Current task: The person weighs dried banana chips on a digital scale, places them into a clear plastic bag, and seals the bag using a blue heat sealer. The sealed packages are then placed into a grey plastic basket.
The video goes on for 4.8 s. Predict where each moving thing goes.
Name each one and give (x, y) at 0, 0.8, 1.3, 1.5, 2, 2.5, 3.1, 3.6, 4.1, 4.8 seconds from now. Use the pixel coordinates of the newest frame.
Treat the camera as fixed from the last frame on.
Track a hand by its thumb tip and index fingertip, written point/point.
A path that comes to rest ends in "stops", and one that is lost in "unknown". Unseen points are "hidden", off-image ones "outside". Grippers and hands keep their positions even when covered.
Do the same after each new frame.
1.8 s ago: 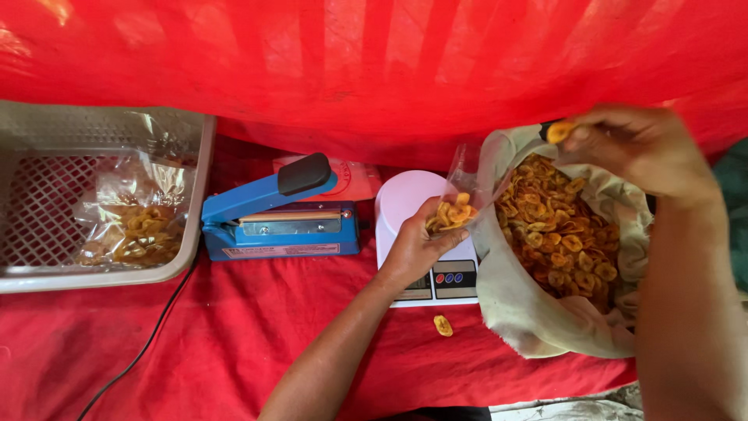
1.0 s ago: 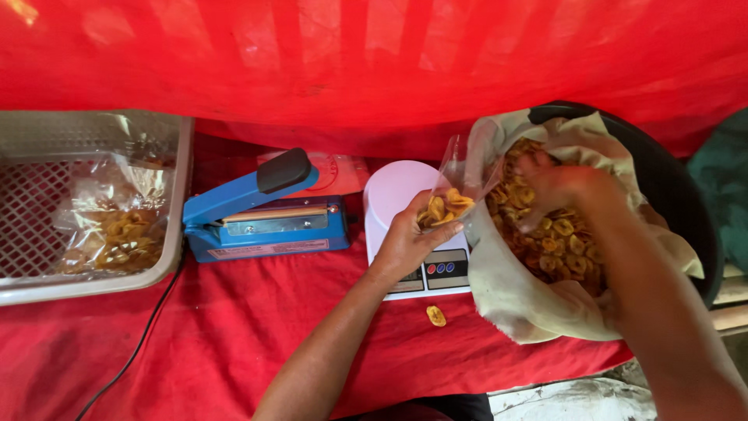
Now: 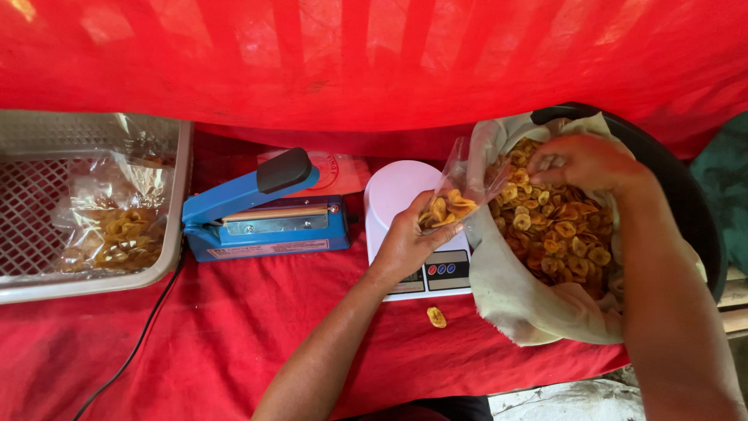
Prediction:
banana chip: hidden hidden hidden hidden (468, 177) (442, 186) (449, 190) stops
banana chip: hidden hidden hidden hidden hidden hidden (564, 117) (452, 206) stops
right hand: (534, 184)/(535, 174) (522, 150)/(516, 140) (517, 224)/(532, 216) (533, 205)/(536, 208) (522, 153)/(514, 139) (523, 191)/(528, 175) (576, 124)/(566, 115) (516, 178)/(494, 150) (515, 204)/(517, 154) (537, 180)/(530, 168)

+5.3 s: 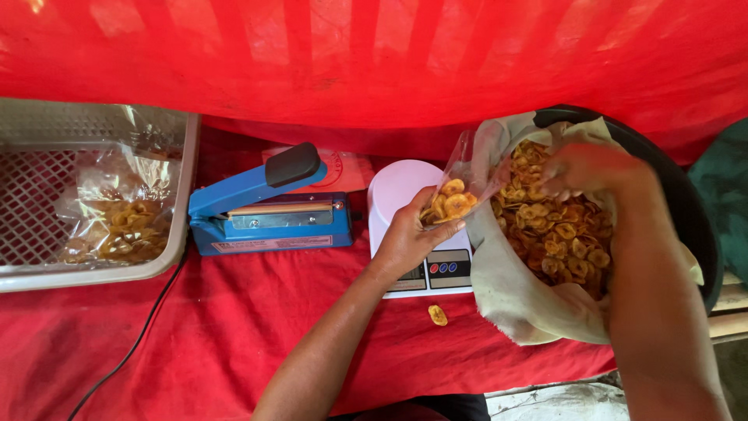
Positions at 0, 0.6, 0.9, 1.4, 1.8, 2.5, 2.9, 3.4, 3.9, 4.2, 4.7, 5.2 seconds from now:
clear plastic bag of banana chips: (458, 189) (463, 189) (459, 179) (440, 162) (418, 197) stops
left hand: (464, 226)/(453, 190) (465, 227)/(454, 196) (452, 217)/(423, 169) (375, 180)/(366, 157) (363, 174)/(370, 154) (368, 173)/(376, 153) (373, 172)/(381, 154) (379, 173)/(382, 156) (384, 174)/(385, 156) (387, 173)/(388, 157) (389, 175)/(389, 159) (395, 179)/(395, 162)
right hand: (541, 191)/(541, 187) (518, 167)/(498, 145) (489, 164)/(482, 158) (451, 156)/(450, 146) (441, 268)/(414, 252) (497, 146)/(487, 138) (530, 192)/(528, 171) (531, 190)/(534, 174) (512, 192)/(514, 180) (531, 199)/(527, 192) (524, 207)/(521, 200) (527, 206)/(521, 194)

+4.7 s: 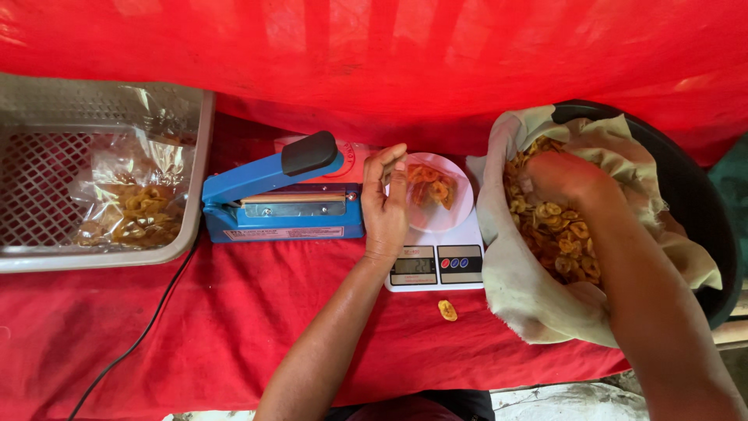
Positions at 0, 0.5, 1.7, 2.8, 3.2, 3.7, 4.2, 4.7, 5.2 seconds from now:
banana chip: hidden (528, 189) (431, 209) stops
right hand: (534, 202)/(532, 195) (541, 200)/(536, 188) (538, 159)/(537, 148) (548, 195)/(541, 180) (557, 215)/(561, 193) (572, 189)/(564, 181) (563, 198)/(554, 187) (547, 190)/(542, 178) (442, 221)/(429, 203)

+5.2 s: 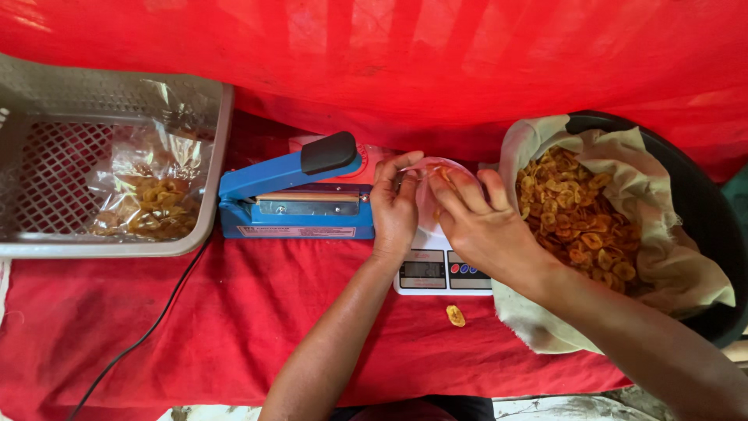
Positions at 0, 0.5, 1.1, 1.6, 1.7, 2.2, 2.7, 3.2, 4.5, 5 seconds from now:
clear plastic bag of banana chips: (437, 188) (437, 188) (437, 188) (448, 189) (455, 169) (483, 172) (466, 164) (459, 178) (445, 177) (471, 202)
left hand: (413, 173)/(420, 157) (414, 172)/(420, 158) (413, 171)/(418, 156) (404, 165)/(411, 148) (405, 165)/(403, 142) (464, 210)/(439, 153) (459, 200)/(449, 164) (450, 182)/(451, 161) (415, 163)/(424, 161) (447, 165)/(463, 169)
right hand: (456, 226)/(443, 207) (513, 157)/(530, 159) (516, 166)/(511, 155) (474, 219)/(455, 210) (490, 168)/(478, 163) (517, 138)/(511, 126) (473, 153)/(464, 148) (485, 143)/(475, 136) (516, 134)/(464, 140) (474, 157)/(438, 211)

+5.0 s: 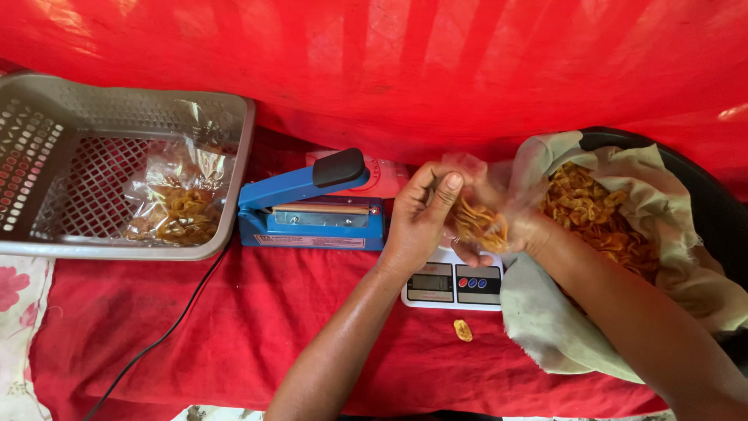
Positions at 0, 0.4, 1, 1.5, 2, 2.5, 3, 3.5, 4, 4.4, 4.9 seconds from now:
clear plastic bag of banana chips: (477, 213) (473, 208) (435, 201) (375, 200) (342, 211) (333, 215) (338, 209) (336, 208) (334, 213) (335, 211) (464, 161)
left hand: (450, 177)/(467, 180) (458, 182)/(464, 177) (409, 210)/(395, 192) (374, 225)/(364, 212) (331, 230)/(321, 214) (324, 223)/(300, 211) (327, 231)/(323, 220) (336, 227)/(321, 205) (328, 223)/(294, 206) (338, 225)/(306, 209) (455, 222)/(417, 168)
right hand: (481, 169)/(447, 222) (494, 197)/(450, 191) (444, 186)/(438, 169) (362, 174)/(361, 148) (316, 172)/(299, 160) (324, 219)/(297, 184) (329, 174)/(329, 187) (325, 165)/(329, 180) (318, 200)/(303, 170) (330, 190)/(307, 159) (473, 147)/(453, 148)

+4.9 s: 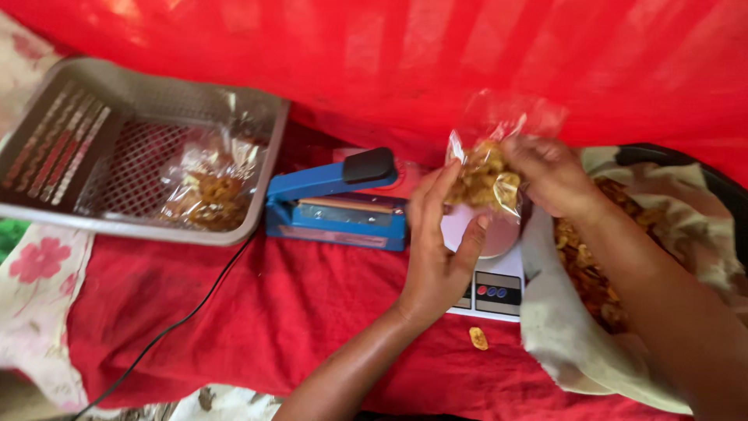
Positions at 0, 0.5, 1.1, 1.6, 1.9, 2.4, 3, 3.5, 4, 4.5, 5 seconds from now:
clear plastic bag of banana chips: (493, 166) (492, 181) (489, 206) (482, 196) (478, 203) (476, 220) (496, 201) (493, 192) (477, 195) (489, 229) (474, 232)
left hand: (481, 223)/(447, 167) (484, 195)/(477, 166) (477, 190)/(472, 171) (465, 184)/(467, 175) (458, 180)/(461, 173) (471, 195)/(467, 189) (498, 244)/(492, 204) (480, 209)/(474, 178) (454, 188)/(453, 179) (475, 197)/(482, 190) (447, 212)/(428, 184)
right hand: (504, 152)/(483, 152) (531, 161)/(517, 149) (518, 172)/(506, 165) (517, 173)/(513, 161) (504, 188)/(499, 175) (498, 208)/(487, 190) (508, 182)/(507, 174) (509, 176)/(506, 169) (511, 173)/(510, 164) (489, 186)/(456, 226) (467, 192)/(436, 203)

